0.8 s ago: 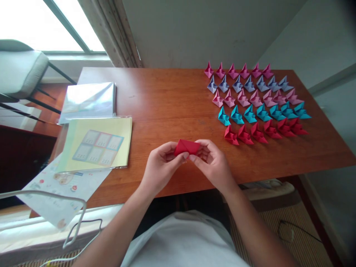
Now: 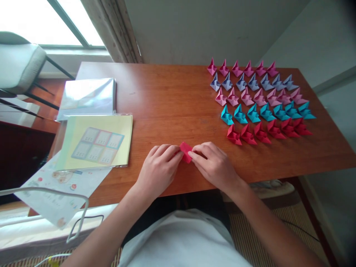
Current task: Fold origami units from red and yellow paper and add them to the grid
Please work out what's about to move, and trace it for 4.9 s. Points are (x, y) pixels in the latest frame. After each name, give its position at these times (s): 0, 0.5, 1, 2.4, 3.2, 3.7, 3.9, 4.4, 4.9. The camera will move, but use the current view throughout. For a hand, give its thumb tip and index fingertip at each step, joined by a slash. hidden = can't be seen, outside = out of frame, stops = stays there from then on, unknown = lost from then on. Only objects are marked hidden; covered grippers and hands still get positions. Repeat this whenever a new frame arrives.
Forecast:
red folded origami paper: (186, 152) (185, 148) (184, 147) (183, 147) (184, 146) (183, 145) (184, 146) (184, 144) (182, 145)
left hand: (179, 159)/(184, 156) (181, 151)/(182, 154) (180, 151)/(179, 154) (179, 147)/(182, 144) (181, 144)/(180, 145) (181, 145)/(180, 144) (181, 145)/(180, 144) (185, 159)/(191, 147) (202, 176)/(191, 151)
right hand: (195, 158)/(188, 156) (191, 150)/(188, 151) (190, 148)/(190, 151) (190, 147)/(190, 150) (188, 146)/(188, 146) (188, 144)/(188, 146) (187, 144)/(189, 146) (188, 142)/(189, 145) (185, 141)/(189, 145)

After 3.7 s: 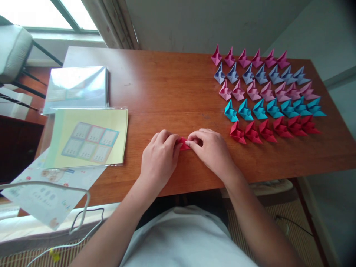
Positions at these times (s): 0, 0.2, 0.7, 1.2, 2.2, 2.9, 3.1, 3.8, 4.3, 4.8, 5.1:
red folded origami paper: (183, 143) (183, 143) (184, 141) (181, 143) (182, 144) (183, 144) (184, 143) (185, 147) (187, 147) (190, 149) (193, 148)
left hand: (180, 143)/(180, 141) (181, 143)/(180, 141) (185, 158)/(191, 146) (203, 176)/(191, 149) (205, 179)/(195, 147) (178, 151)/(182, 144) (179, 149)/(179, 144) (178, 148)/(179, 146) (191, 157)/(187, 158) (197, 162)/(184, 168) (198, 159)/(187, 164)
right hand: (188, 142)/(189, 144) (187, 142)/(189, 144) (188, 139)/(189, 142) (185, 139)/(189, 143) (183, 136)/(189, 141) (195, 149)/(190, 150) (193, 147)/(190, 148) (194, 146)/(192, 147) (189, 144)/(190, 152) (191, 144)/(195, 154) (196, 142)/(199, 151)

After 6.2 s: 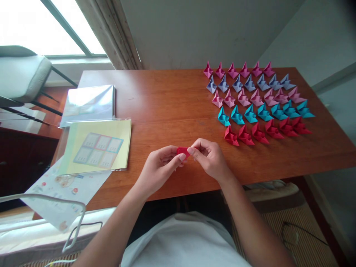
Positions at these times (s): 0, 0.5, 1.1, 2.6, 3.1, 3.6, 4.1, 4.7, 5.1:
red folded origami paper: (184, 152) (184, 146) (185, 144) (191, 145) (190, 144) (185, 148) (183, 146) (190, 149) (187, 150)
left hand: (189, 158)/(187, 158) (183, 146)/(182, 142) (186, 146)/(183, 140) (190, 153)/(191, 137) (189, 152)/(189, 138) (181, 152)/(187, 138) (188, 148)/(186, 136) (195, 156)/(191, 157) (193, 156)/(189, 160)
right hand: (187, 150)/(192, 158) (188, 152)/(184, 147) (189, 148)/(185, 146) (191, 147)/(188, 145) (189, 145)/(187, 144) (191, 150)/(183, 144) (193, 149)/(184, 146) (193, 148)/(192, 151) (190, 148)/(188, 151)

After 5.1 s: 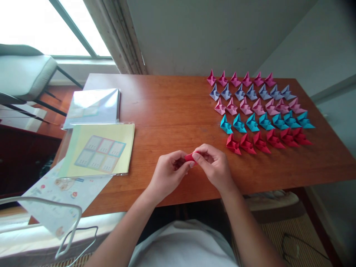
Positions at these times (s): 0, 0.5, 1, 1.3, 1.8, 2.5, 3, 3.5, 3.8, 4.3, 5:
red folded origami paper: (190, 157) (189, 157) (190, 158) (191, 155) (190, 157) (188, 153) (181, 160) stops
left hand: (196, 163)/(191, 167) (195, 161)/(192, 164) (190, 157)/(191, 164) (196, 164)/(193, 163) (194, 164)/(192, 168) (193, 160)/(188, 161) (171, 161)/(176, 160) (177, 167)/(184, 163) (177, 163)/(182, 160) (176, 160)/(180, 162) (177, 160)/(179, 161)
right hand: (193, 155)/(191, 158) (193, 155)/(191, 159) (193, 155)/(191, 159) (195, 154)/(192, 157) (192, 155)/(191, 160) (192, 155)/(190, 148) (185, 158)/(182, 153) (182, 170)/(182, 166) (183, 168)/(181, 165) (184, 158)/(182, 162) (186, 159)/(182, 161)

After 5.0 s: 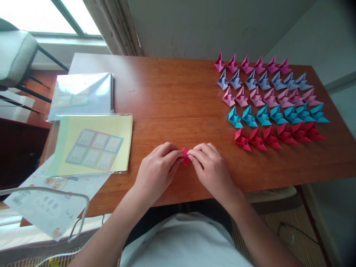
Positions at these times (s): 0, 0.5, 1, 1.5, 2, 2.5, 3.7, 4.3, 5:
red folded origami paper: (185, 156) (186, 155) (185, 156) (186, 155) (185, 154) (185, 154) (190, 165) (197, 161) (197, 163)
left hand: (181, 157)/(183, 157) (181, 158)/(181, 158) (180, 158)/(181, 158) (182, 158)/(184, 157) (181, 154)/(182, 151) (181, 153)/(181, 152) (193, 166)/(191, 165) (198, 162)/(193, 162) (198, 163)/(195, 163)
right hand: (191, 156)/(186, 158) (193, 159)/(190, 160) (191, 157)/(189, 160) (192, 158)/(185, 159) (188, 153)/(188, 156) (189, 151)/(189, 153) (191, 171)/(189, 156) (196, 161)/(195, 159) (202, 156)/(199, 161)

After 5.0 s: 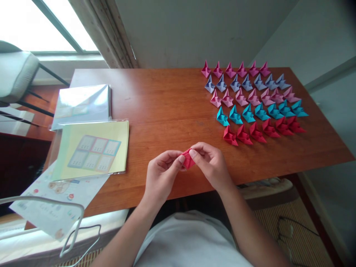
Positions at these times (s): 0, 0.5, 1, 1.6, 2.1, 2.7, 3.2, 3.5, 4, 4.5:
left hand: (188, 158)/(186, 158) (191, 157)/(188, 161) (189, 160)/(186, 162) (186, 154)/(184, 158) (186, 155)/(183, 160) (176, 149)/(186, 155) (186, 158)/(185, 151) (187, 155)/(182, 153) (188, 156)/(187, 155) (187, 153)/(186, 154)
right hand: (191, 151)/(189, 156) (190, 152)/(190, 158) (186, 154)/(186, 157) (184, 155)/(186, 158) (185, 157)/(185, 162) (190, 156)/(188, 154) (194, 158)/(186, 149) (192, 154)/(193, 148) (191, 155)/(188, 157) (190, 156)/(185, 158)

